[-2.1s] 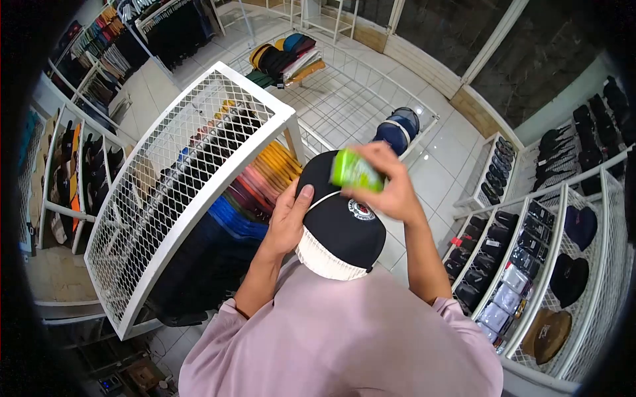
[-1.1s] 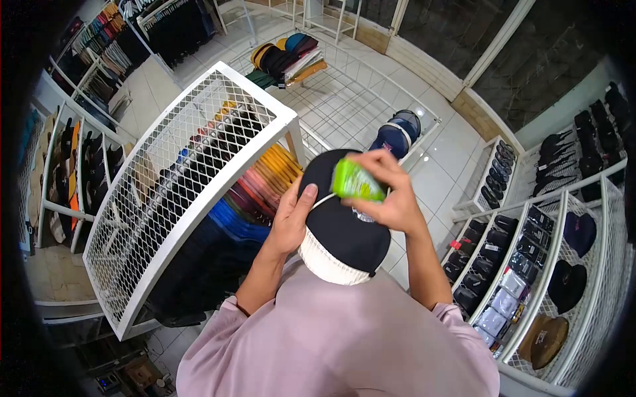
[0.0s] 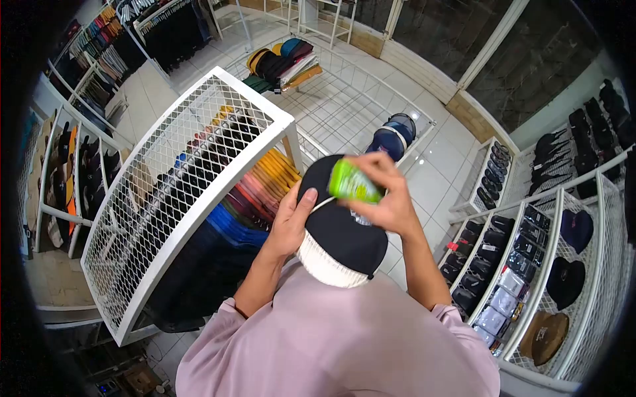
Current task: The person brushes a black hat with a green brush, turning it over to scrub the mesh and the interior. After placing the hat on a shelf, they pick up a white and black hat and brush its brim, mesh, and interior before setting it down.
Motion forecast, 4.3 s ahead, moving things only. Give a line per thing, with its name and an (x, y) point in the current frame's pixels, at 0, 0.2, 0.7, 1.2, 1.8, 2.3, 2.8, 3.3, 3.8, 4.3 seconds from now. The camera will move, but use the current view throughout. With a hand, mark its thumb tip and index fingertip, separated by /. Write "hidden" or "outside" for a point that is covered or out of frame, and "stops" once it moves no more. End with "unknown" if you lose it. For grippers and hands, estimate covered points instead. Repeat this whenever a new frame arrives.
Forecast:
black cap with white mesh back: (340, 222) (342, 219) (338, 222) (337, 226) (339, 228) (337, 223) (332, 221) (329, 217) (331, 215) (327, 210)
green scrub brush: (355, 183) (373, 156) (370, 155) (357, 166) (361, 154) (357, 175) (353, 180) (355, 178) (364, 161) (363, 158)
left hand: (312, 190)/(324, 175) (307, 189)/(319, 173) (299, 191)/(312, 174) (302, 194)/(314, 177) (313, 198)/(323, 179) (301, 192)/(311, 174) (290, 193)/(304, 172) (283, 190)/(297, 166) (277, 187)/(294, 165) (270, 183)/(288, 163)
right hand: (347, 203)/(349, 160) (353, 180)/(365, 141) (351, 180)/(361, 141) (346, 184)/(353, 143) (346, 177)/(353, 136) (348, 189)/(355, 148) (345, 190)/(353, 146) (345, 189)/(356, 145) (350, 179)/(362, 141) (351, 180)/(362, 141)

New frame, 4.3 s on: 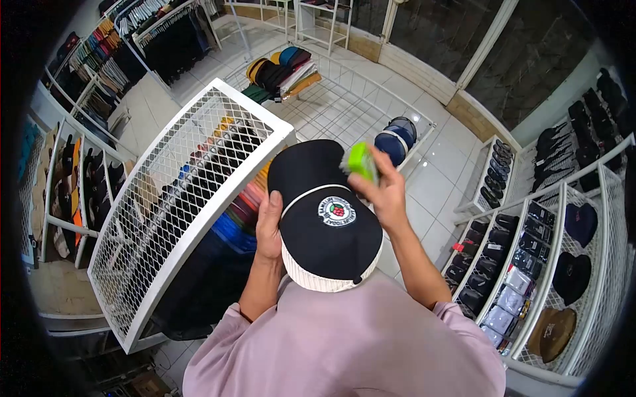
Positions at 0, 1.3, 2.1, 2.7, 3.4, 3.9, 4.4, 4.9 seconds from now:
black cap with white mesh back: (327, 216) (381, 283) (281, 322) (194, 329) (184, 352) (174, 362) (170, 349) (175, 344)
green scrub brush: (361, 164) (411, 219) (242, 291) (136, 318) (149, 356) (143, 332) (148, 315) (143, 299)
left hand: (270, 192)/(288, 171) (340, 265)/(345, 234) (213, 323)/(235, 283) (153, 342)/(162, 309) (150, 363)/(153, 340) (152, 370)/(145, 351) (147, 363)/(142, 344) (151, 352)/(147, 333)
right hand: (350, 186)/(359, 147) (394, 246)/(405, 199) (250, 311)/(224, 282) (153, 336)/(126, 314) (156, 359)/(129, 344) (153, 343)/(128, 321) (157, 329)/(139, 303) (150, 315)/(134, 289)

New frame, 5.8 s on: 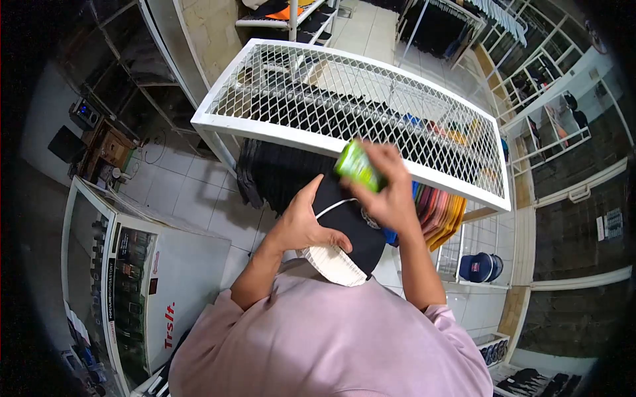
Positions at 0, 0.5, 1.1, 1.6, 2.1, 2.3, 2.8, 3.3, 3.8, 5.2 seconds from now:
black cap with white mesh back: (347, 226) (343, 217) (353, 215) (356, 221) (356, 239) (357, 220) (365, 213) (356, 205) (374, 181) (436, 264)
green scrub brush: (359, 167) (380, 160) (403, 165) (379, 186) (352, 195) (389, 159) (408, 165) (390, 181) (437, 201) (477, 266)
left hand: (348, 253)/(329, 179) (312, 180)/(329, 167) (316, 181)/(332, 162) (327, 189)/(341, 172) (356, 252)/(347, 179) (359, 226)/(356, 175) (341, 186)/(350, 165) (323, 176)/(333, 152) (320, 197)/(325, 173) (446, 239)/(454, 252)
right hand: (345, 191)/(352, 149) (363, 180)/(379, 145) (389, 182)/(406, 150) (371, 193)/(383, 152) (351, 205)/(354, 160) (370, 179)/(388, 140) (397, 180)/(412, 148) (384, 191)/(398, 164) (451, 205)/(430, 175) (463, 273)/(485, 250)

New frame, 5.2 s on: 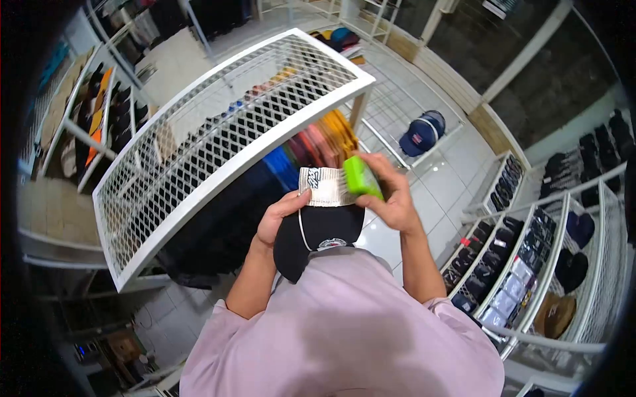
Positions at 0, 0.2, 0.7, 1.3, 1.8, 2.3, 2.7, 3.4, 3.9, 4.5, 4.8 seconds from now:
black cap with white mesh back: (320, 218) (337, 205) (371, 205) (369, 197) (368, 204) (380, 205) (380, 202) (362, 199) stops
green scrub brush: (362, 179) (400, 179) (397, 185) (389, 195) (386, 208) (411, 173) (420, 165) (394, 199) (381, 191) (406, 165) (408, 162)
left hand: (303, 192)/(329, 189) (324, 181)/(347, 179) (366, 170)/(382, 178) (367, 160)/(384, 170) (368, 166)/(385, 168) (369, 166)/(388, 170) (369, 168)/(388, 172) (343, 159)/(367, 159) (344, 158)/(367, 159) (337, 159)/(364, 154) (336, 160)/(363, 155)
right hand: (353, 201)/(354, 156) (386, 196)/(391, 158) (389, 203)/(395, 161) (390, 208)/(388, 174) (391, 224)/(381, 194) (399, 195)/(404, 160) (409, 173)/(416, 147) (388, 206)/(402, 170) (369, 204)/(387, 164) (399, 167)/(404, 142) (396, 167)/(401, 143)

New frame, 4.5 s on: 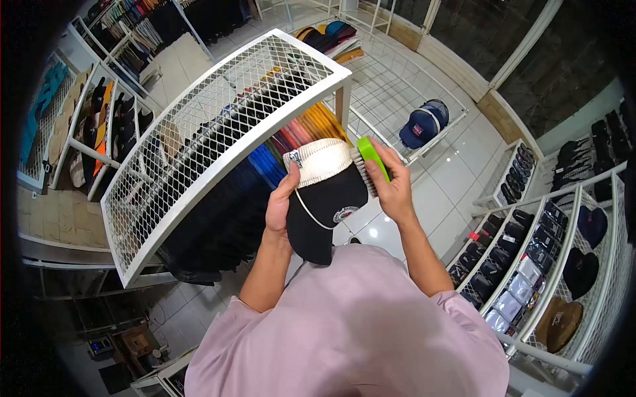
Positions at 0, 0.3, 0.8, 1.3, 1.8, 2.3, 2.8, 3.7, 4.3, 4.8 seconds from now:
black cap with white mesh back: (325, 198) (324, 199) (313, 195) (313, 191) (309, 195) (260, 229) (218, 258) (141, 265) (143, 264) (150, 274)
green scrub brush: (372, 163) (374, 160) (339, 201) (355, 162) (344, 157) (292, 162) (216, 200) (183, 220) (162, 255) (154, 243)
left hand: (292, 162)/(323, 155) (291, 163)/(322, 155) (283, 162)/(315, 152) (280, 162)/(310, 153) (273, 166)/(303, 156) (219, 216)/(241, 196) (180, 251)/(195, 228) (145, 289)/(134, 280) (151, 276)/(152, 272) (148, 278)/(144, 265)
right hand: (362, 165)/(369, 137) (360, 165)/(368, 139) (334, 217)/(340, 177) (337, 182)/(355, 146) (333, 166)/(338, 133) (280, 172)/(279, 145) (213, 206)/(207, 180) (174, 208)/(173, 216) (166, 266)/(148, 236) (163, 261)/(140, 229)

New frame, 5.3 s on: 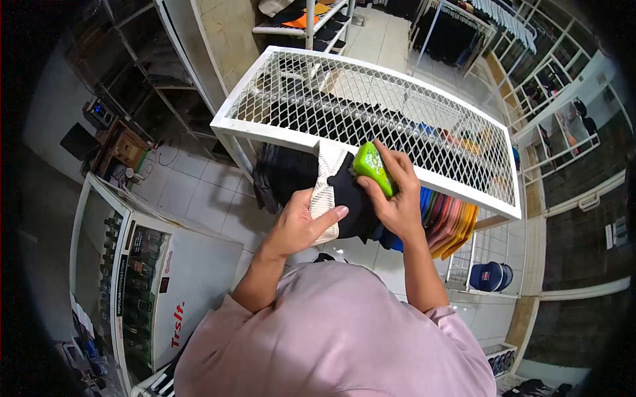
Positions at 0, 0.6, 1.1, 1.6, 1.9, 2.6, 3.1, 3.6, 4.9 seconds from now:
black cap with white mesh back: (346, 196) (354, 201) (356, 210) (360, 221) (360, 220) (369, 224) (371, 221) (370, 199) (362, 212)
green scrub brush: (374, 169) (371, 176) (368, 179) (360, 203) (375, 192) (386, 182) (398, 185) (414, 193) (388, 187)
left hand: (341, 208)/(339, 203) (350, 223)/(350, 202) (354, 241)/(352, 214) (356, 246)/(356, 219) (352, 253)/(361, 220) (349, 261)/(367, 227) (352, 258)/(369, 226) (357, 236)/(366, 204) (354, 230)/(364, 207)
right hand: (356, 193)/(370, 150) (354, 198)/(365, 155) (357, 198)/(366, 157) (355, 212)/(362, 169) (364, 205)/(373, 165) (378, 189)/(385, 164) (387, 185)/(391, 163) (404, 195)/(413, 172) (377, 200)/(405, 164)

